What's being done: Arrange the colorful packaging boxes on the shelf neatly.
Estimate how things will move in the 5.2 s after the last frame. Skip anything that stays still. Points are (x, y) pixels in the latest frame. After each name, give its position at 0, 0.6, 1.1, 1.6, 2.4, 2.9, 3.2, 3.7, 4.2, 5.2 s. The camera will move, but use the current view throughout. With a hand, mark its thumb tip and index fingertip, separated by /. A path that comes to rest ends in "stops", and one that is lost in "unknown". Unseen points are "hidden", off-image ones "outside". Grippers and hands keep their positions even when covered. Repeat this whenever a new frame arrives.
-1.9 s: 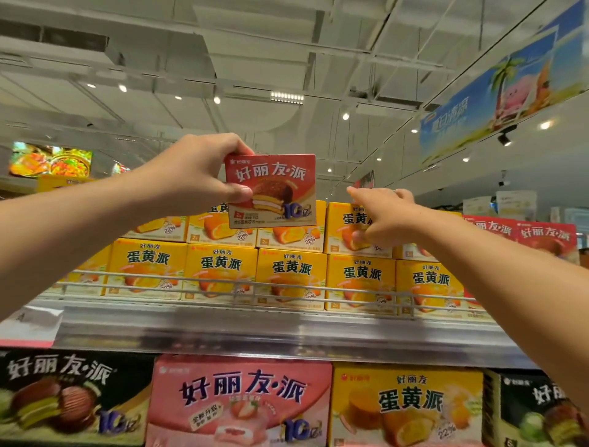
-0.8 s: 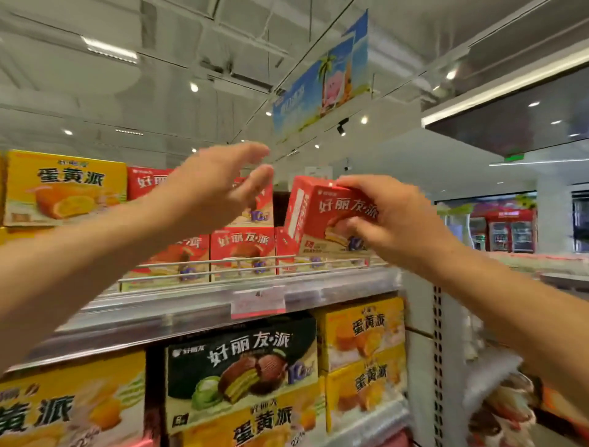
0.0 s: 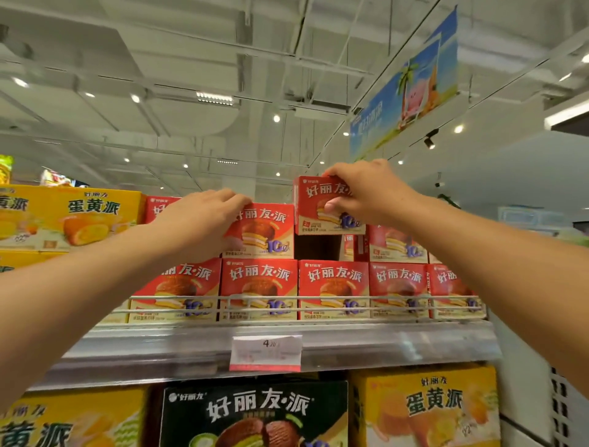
small red chocolate pie box: (329, 206) (340, 232) stops
green matcha pie box: (255, 417) (255, 417) (255, 417) (255, 417) (260, 421) outside outside outside outside outside
yellow custard pie box: (69, 422) (69, 422) (69, 422) (69, 422) (69, 422) (69, 422) (69, 422) (79, 424) (88, 422) (262, 414)
left hand: (248, 244)/(252, 194) (247, 273)/(244, 225) (199, 346)/(189, 297) (193, 354)/(191, 294) outside/(162, 432) outside outside outside outside outside
right hand: (322, 205)/(322, 176) (303, 263)/(299, 229) (251, 378)/(254, 326) (254, 380)/(255, 324) outside/(326, 421) outside outside outside/(146, 403) (80, 440)/(152, 394) outside/(271, 369)

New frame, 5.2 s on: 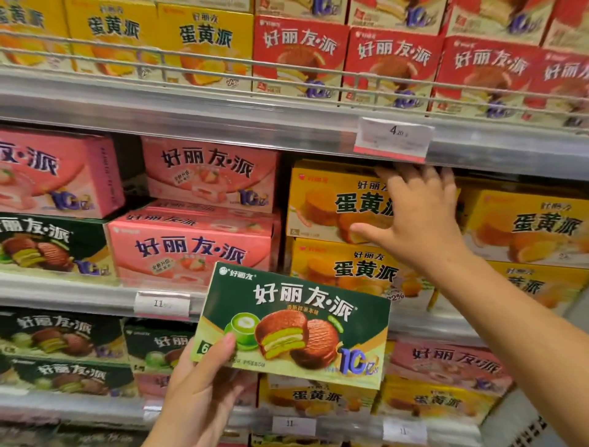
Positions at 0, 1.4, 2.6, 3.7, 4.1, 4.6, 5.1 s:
green matcha pie box: (291, 325) (1, 325) outside (112, 302) (107, 303) outside outside
yellow custard pie box: (364, 207) (252, 197) (252, 197) (252, 197) (252, 197) hidden hidden
pink strawberry pie box: (51, 173) (51, 173) (48, 172) (194, 187) stops
left hand: (233, 345)/(241, 321) outside/(16, 341) outside (69, 331)/(100, 306) (63, 335)/(92, 312) outside outside
right hand: (351, 222)/(380, 168) outside/(45, 263) (10, 182)/(82, 151) (209, 205)/(243, 173) (169, 232)/(195, 186) outside outside

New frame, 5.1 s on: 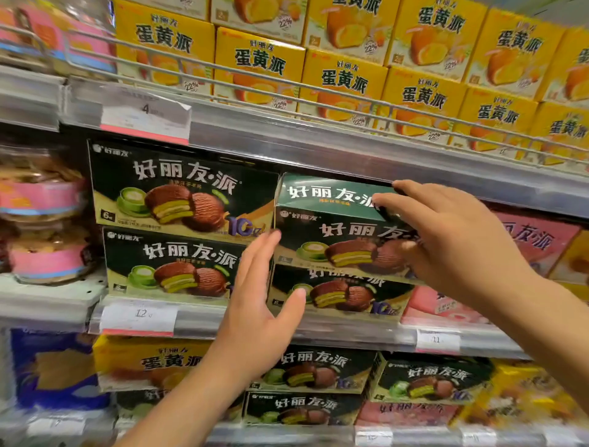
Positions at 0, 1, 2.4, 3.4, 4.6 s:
green matcha pie box: (345, 235) (346, 221) (351, 230) (351, 230) hidden
yellow custard pie box: (152, 364) (152, 364) (184, 357) outside outside
left hand: (307, 287)/(286, 228) (299, 276)/(289, 225) (138, 370)/(107, 353) outside outside
right hand: (400, 247)/(381, 198) (375, 218)/(372, 178) (282, 360)/(277, 312) outside outside

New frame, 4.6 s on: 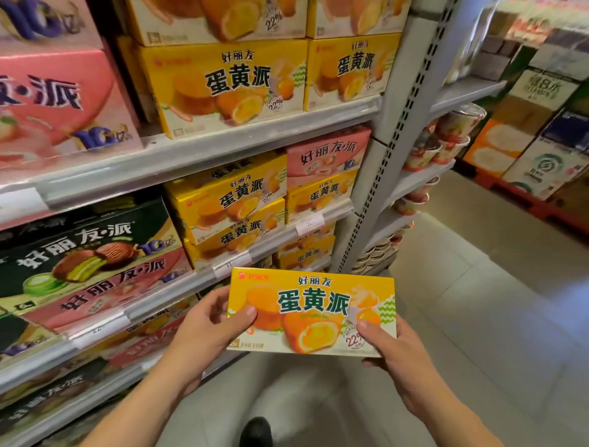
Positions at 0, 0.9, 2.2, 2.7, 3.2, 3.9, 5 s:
yellow custard pie box: (311, 312) (343, 216) (307, 218) (351, 156) (352, 147) (340, 151) (327, 217)
pink strawberry pie box: (328, 155) (340, 144) (423, 171) (475, 174) (461, 167) (439, 171) (234, 400)
left hand: (252, 313)/(246, 291) (317, 235)/(296, 232) (293, 241)/(268, 226) (329, 179)/(296, 163) (319, 170)/(305, 140) (301, 167)/(300, 138) outside
right hand: (358, 327)/(358, 318) (360, 165)/(358, 140) (428, 192)/(413, 166) (458, 201)/(435, 176) (446, 192)/(421, 174) (430, 195)/(409, 176) (254, 344)/(209, 323)

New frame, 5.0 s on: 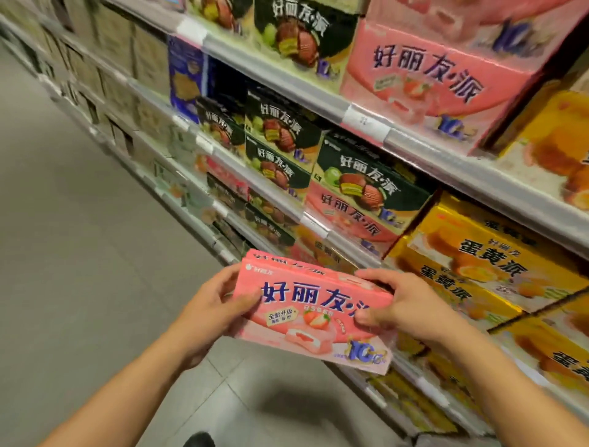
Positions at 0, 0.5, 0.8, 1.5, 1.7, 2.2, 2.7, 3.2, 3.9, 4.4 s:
pink strawberry pie box: (315, 312) (279, 247) (288, 231) (236, 213) (199, 198) (164, 159) (145, 144) (153, 133) (156, 133) (152, 129)
green matcha pie box: (368, 184) (368, 184) (365, 192) (327, 198) (268, 161) (212, 115) (234, 114) (248, 120) stops
left hand: (264, 293)/(261, 272) (236, 242)/(235, 217) (247, 223)/(250, 199) (205, 206)/(216, 182) (171, 191)/(181, 169) (133, 156)/(140, 137) (119, 138)/(137, 127) (131, 126)/(147, 119) (138, 128)/(148, 115) (131, 121)/(146, 112)
right hand: (355, 322)/(354, 277) (353, 197)/(380, 168) (372, 190)/(399, 188) (311, 194)/(345, 164) (250, 151)/(276, 123) (198, 102)/(218, 76) (209, 97)/(225, 75) (226, 92)/(240, 92) (237, 94)/(246, 94) (227, 96)/(244, 92)

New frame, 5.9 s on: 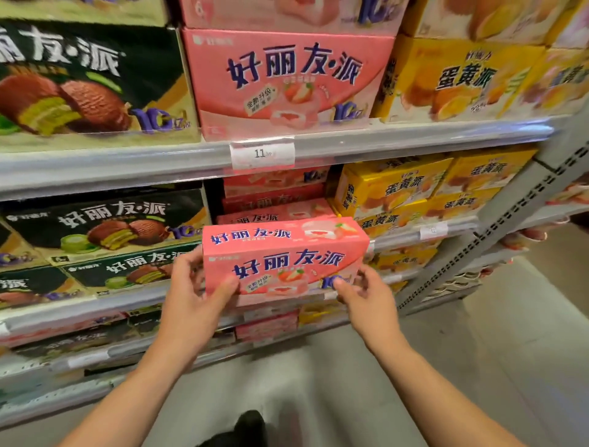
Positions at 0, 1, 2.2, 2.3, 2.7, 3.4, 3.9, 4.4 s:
pink strawberry pie box: (283, 261) (267, 210) (269, 205) (269, 205) (268, 207) (263, 193) stops
left hand: (237, 280)/(213, 249) (269, 250)/(273, 194) (256, 235)/(256, 196) (256, 234)/(257, 195) (268, 223)/(257, 190) (333, 313)/(332, 269) (359, 285)/(365, 244) (344, 274)/(357, 247)
right hand: (333, 282)/(343, 266) (325, 214)/(338, 211) (364, 196)/(379, 174) (364, 197)/(379, 175) (364, 197)/(378, 176) (437, 268)/(428, 241) (434, 256)/(425, 227) (415, 251)/(421, 225)

